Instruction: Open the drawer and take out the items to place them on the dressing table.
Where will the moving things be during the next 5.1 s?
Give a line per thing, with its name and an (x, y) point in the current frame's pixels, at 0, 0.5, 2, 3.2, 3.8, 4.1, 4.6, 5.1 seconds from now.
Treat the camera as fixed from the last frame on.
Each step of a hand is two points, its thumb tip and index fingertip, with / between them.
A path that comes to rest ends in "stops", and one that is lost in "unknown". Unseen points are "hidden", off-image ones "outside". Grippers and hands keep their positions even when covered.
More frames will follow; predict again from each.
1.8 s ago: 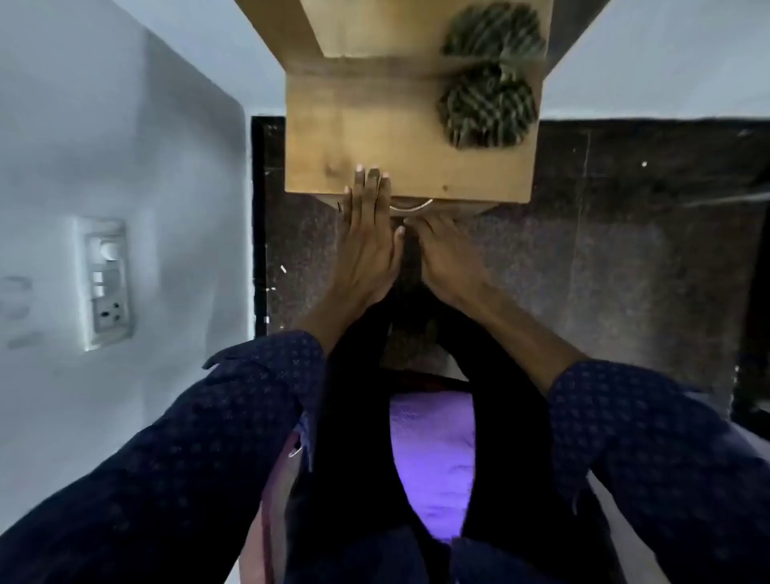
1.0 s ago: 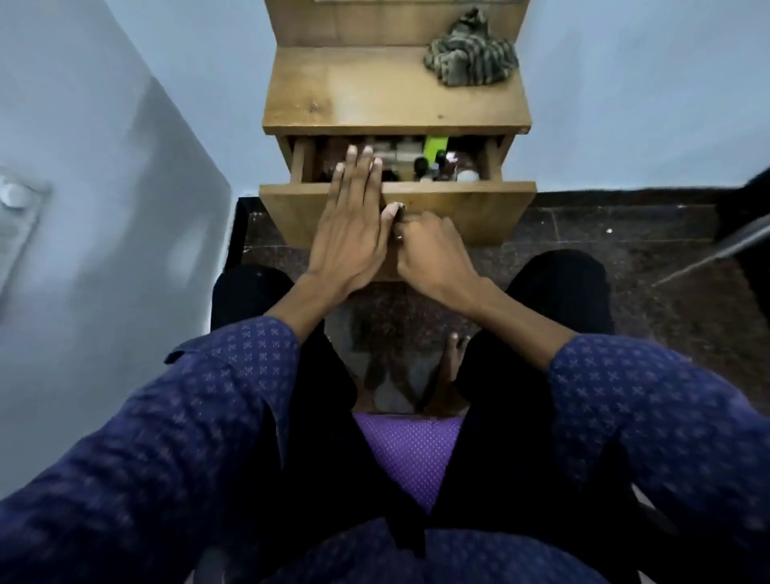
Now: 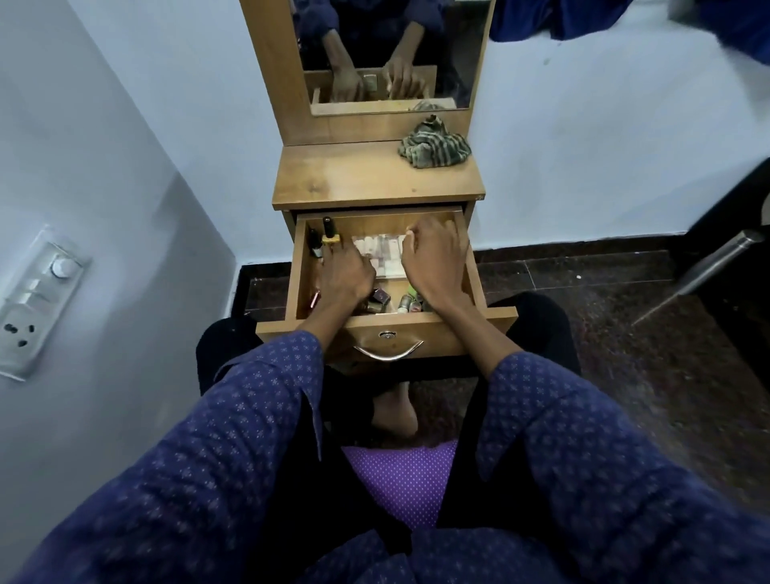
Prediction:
clear plastic box of false nails: (380, 255) (384, 253) (315, 178) (312, 154) stops
grey nail polish with black cap: (315, 242) (315, 242) (315, 242) (310, 236) (313, 244) (313, 228) (289, 175) (290, 167)
yellow nail polish with black cap: (331, 234) (331, 234) (331, 234) (328, 230) (335, 239) (326, 220) (303, 172) (301, 159)
left hand: (365, 259)/(349, 254) (362, 254)/(357, 246) (295, 193)/(285, 185) (314, 235)/(304, 230) (313, 242)/(311, 237) (304, 216)/(304, 214) (280, 154)/(279, 156) (292, 165)/(279, 155)
right hand: (414, 231)/(411, 238) (411, 254)/(414, 265) (347, 195)/(349, 183) (333, 222)/(330, 211) (339, 237)/(339, 225) (327, 217)/(325, 205) (303, 156)/(302, 145) (315, 166)/(311, 143)

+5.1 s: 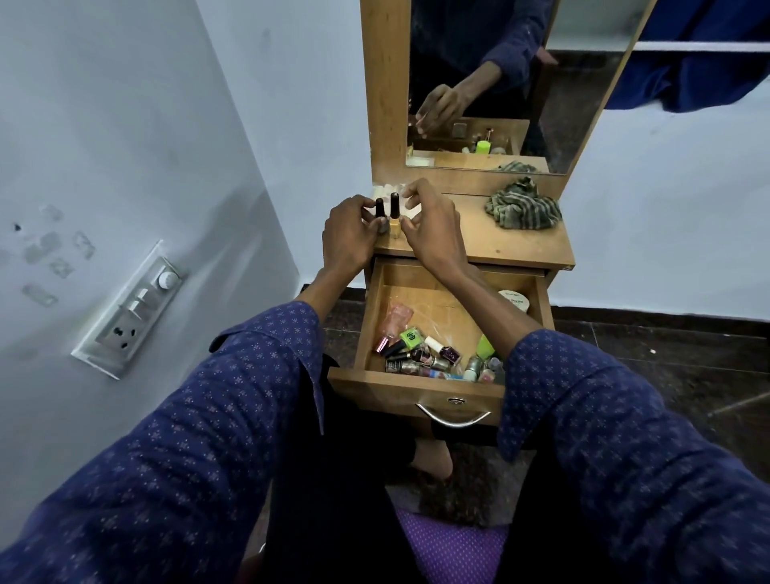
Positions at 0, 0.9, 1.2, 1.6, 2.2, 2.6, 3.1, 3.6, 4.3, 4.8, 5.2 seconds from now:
pink perfume bottle: (393, 325) (402, 320) (405, 327) (405, 320) (394, 284) (374, 226) (382, 218) stops
green nail polish with black cap: (405, 341) (414, 340) (416, 337) (417, 338) (409, 312) (420, 225) stops
dark nail polish with black cap: (420, 354) (420, 354) (420, 354) (420, 354) (420, 354) (420, 354) (420, 354) (420, 354) (421, 356) (422, 357) (412, 340)
dark nail polish with white cap: (442, 349) (442, 349) (442, 349) (442, 349) (442, 349) (442, 349) (442, 349) (442, 349) (433, 348) (436, 349) (440, 331)
left hand: (384, 216)/(372, 205) (392, 320)/(383, 299) (407, 318)/(388, 310) (409, 322)/(391, 296) (402, 278)/(378, 253) (386, 216)/(353, 193) (393, 211)/(372, 201) (401, 238)/(363, 217) (410, 352)/(412, 343) (410, 351)/(413, 341) (402, 334)/(415, 323)
right hand: (406, 221)/(407, 201) (412, 352)/(401, 334) (411, 350)/(413, 329) (421, 344)/(417, 325) (421, 313)/(414, 309) (427, 226)/(427, 217) (420, 218)/(420, 211) (425, 247)/(430, 233) (446, 348)/(443, 340) (453, 349)/(445, 341) (447, 337)/(443, 317)

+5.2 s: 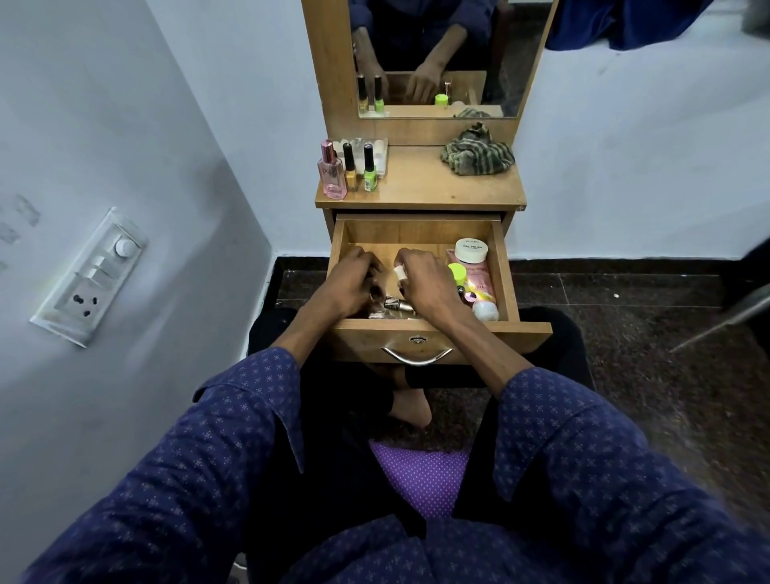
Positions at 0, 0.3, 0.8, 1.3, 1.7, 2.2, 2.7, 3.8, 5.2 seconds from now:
dark nail polish with black cap: (374, 287) (373, 276) (359, 193) (358, 170) (361, 172) (361, 182) stops
dark nail polish with white cap: (402, 278) (399, 273) (397, 186) (385, 169) stops
small metallic bottle with dark cap: (369, 315) (369, 315) (369, 315) (369, 315) (369, 315) (369, 315) (371, 313) (371, 263) hidden
small gold bottle with dark cap: (399, 306) (399, 306) (399, 306) (399, 306) (399, 306) (399, 306) (393, 308) (402, 249) (415, 126)
left hand: (365, 282)/(378, 272) (368, 271)/(381, 256) (359, 191)/(361, 172) (357, 175)/(364, 159) (359, 177)/(367, 163) (387, 263)/(379, 259) (364, 306)/(373, 304) (367, 265)/(376, 251) (403, 138)/(404, 131)
right hand: (408, 282)/(403, 263) (409, 275)/(404, 266) (397, 190)/(402, 171) (394, 168)/(386, 148) (390, 171)/(389, 145) (407, 248)/(396, 249) (405, 312)/(403, 304) (401, 255)/(401, 236) (411, 142)/(421, 126)

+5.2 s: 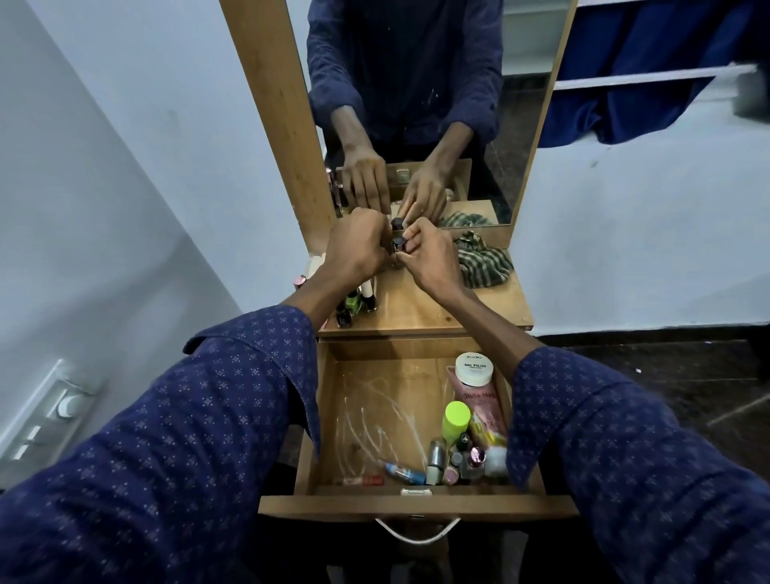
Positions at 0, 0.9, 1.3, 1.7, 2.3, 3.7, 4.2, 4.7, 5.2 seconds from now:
small gold bottle with dark cap: (398, 246) (397, 269) (397, 269) (397, 269) (397, 269) hidden hidden hidden hidden
slim tube with blue cap: (404, 473) hidden hidden (398, 462) (401, 413) (379, 279) (378, 273) (376, 266) (376, 266)
neon green bottle: (455, 421) (455, 421) (454, 426) (456, 424) (452, 414) (398, 262) stops
left hand: (387, 256)/(388, 249) (407, 452)/(410, 442) (395, 465)/(406, 463) (384, 466)/(393, 461) (397, 422)/(394, 407) (378, 264)/(378, 255) (382, 263)/(385, 242) (431, 445)/(431, 433) (441, 464)/(418, 451)
right hand: (396, 257)/(406, 241) (430, 411)/(448, 398) (431, 432)/(450, 409) (440, 429)/(454, 405) (438, 413)/(461, 393) (385, 257)/(402, 234) (403, 275)/(422, 258) (449, 424)/(458, 421) (448, 445)/(465, 440)

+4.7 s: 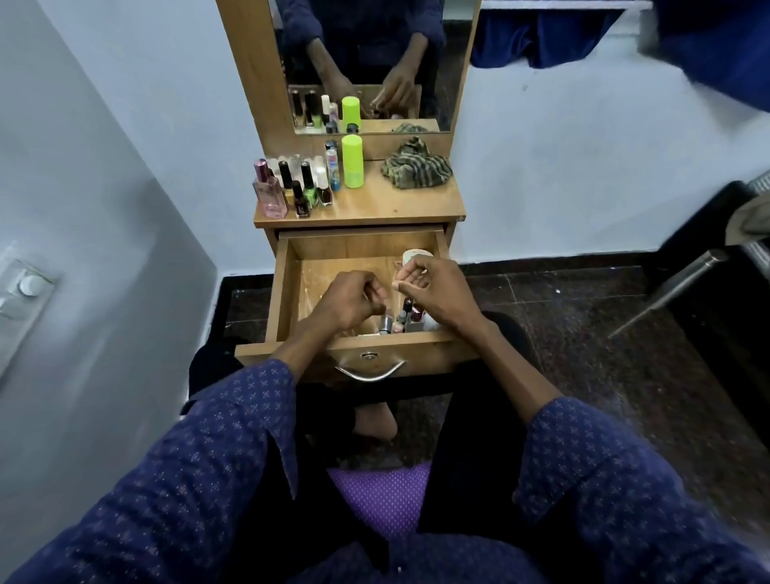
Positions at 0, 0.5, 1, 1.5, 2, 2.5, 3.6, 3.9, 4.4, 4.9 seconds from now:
silver glitter nail polish: (387, 323) (386, 323) (383, 317) (379, 290) (350, 193) (330, 178) (322, 197) stops
beige makeup tube with black cap: (404, 312) (404, 311) (404, 309) (408, 286) (378, 208) (348, 179) (334, 179) stops
left hand: (381, 314)/(381, 303) (389, 330)/(371, 324) (380, 323)/(370, 315) (377, 292)/(373, 286) (355, 201)/(352, 186) (328, 184)/(331, 181) (362, 241)/(363, 228) (390, 317)/(388, 311) (397, 323)/(396, 315) (393, 303)/(393, 304)
right hand: (395, 288)/(403, 285) (394, 305)/(408, 305) (402, 293)/(410, 297) (421, 268)/(425, 274) (384, 191)/(385, 192) (347, 160)/(348, 160) (378, 217)/(380, 218) (394, 290)/(403, 289) (418, 332)/(412, 315) (416, 318)/(416, 304)

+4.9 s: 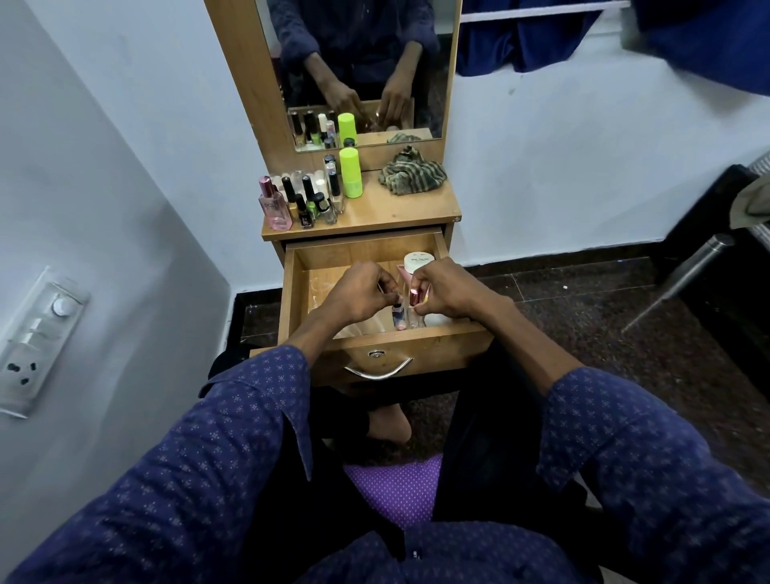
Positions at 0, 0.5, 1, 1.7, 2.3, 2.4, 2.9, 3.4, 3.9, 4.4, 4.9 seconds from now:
small blue nail polish: (398, 313) (353, 224) (346, 208) (342, 201) (338, 196) stops
clear perfume bottle with red cap: (414, 306) (385, 229) (358, 179) (347, 180) stops
tiny bottle with pink cap: (399, 324) (399, 324) (399, 324) (399, 324) (399, 324) (397, 324) (389, 324) (379, 263) (364, 215) (361, 198) (359, 195)
small white round jar: (419, 261) (419, 261) (419, 261) (419, 261) (419, 261) (419, 261) (419, 261) (416, 261) (414, 261) (408, 261) (400, 248)
left hand: (396, 301)/(396, 301) (348, 203)/(348, 195) (344, 182)/(343, 181) (344, 182)/(340, 166) (375, 310)/(379, 319) (377, 315)/(384, 326) (384, 325)/(384, 330) (387, 277)/(381, 267) (370, 221)/(363, 212) (369, 205)/(355, 193) (365, 212)/(352, 201)
right hand: (418, 313)/(418, 300) (387, 234)/(383, 203) (354, 179)/(359, 149) (354, 181)/(350, 149) (393, 323)/(393, 314) (394, 330)/(393, 322) (394, 324)/(390, 316) (393, 252)/(399, 252) (406, 262)/(424, 260) (403, 259)/(412, 254) (394, 258)/(405, 235)

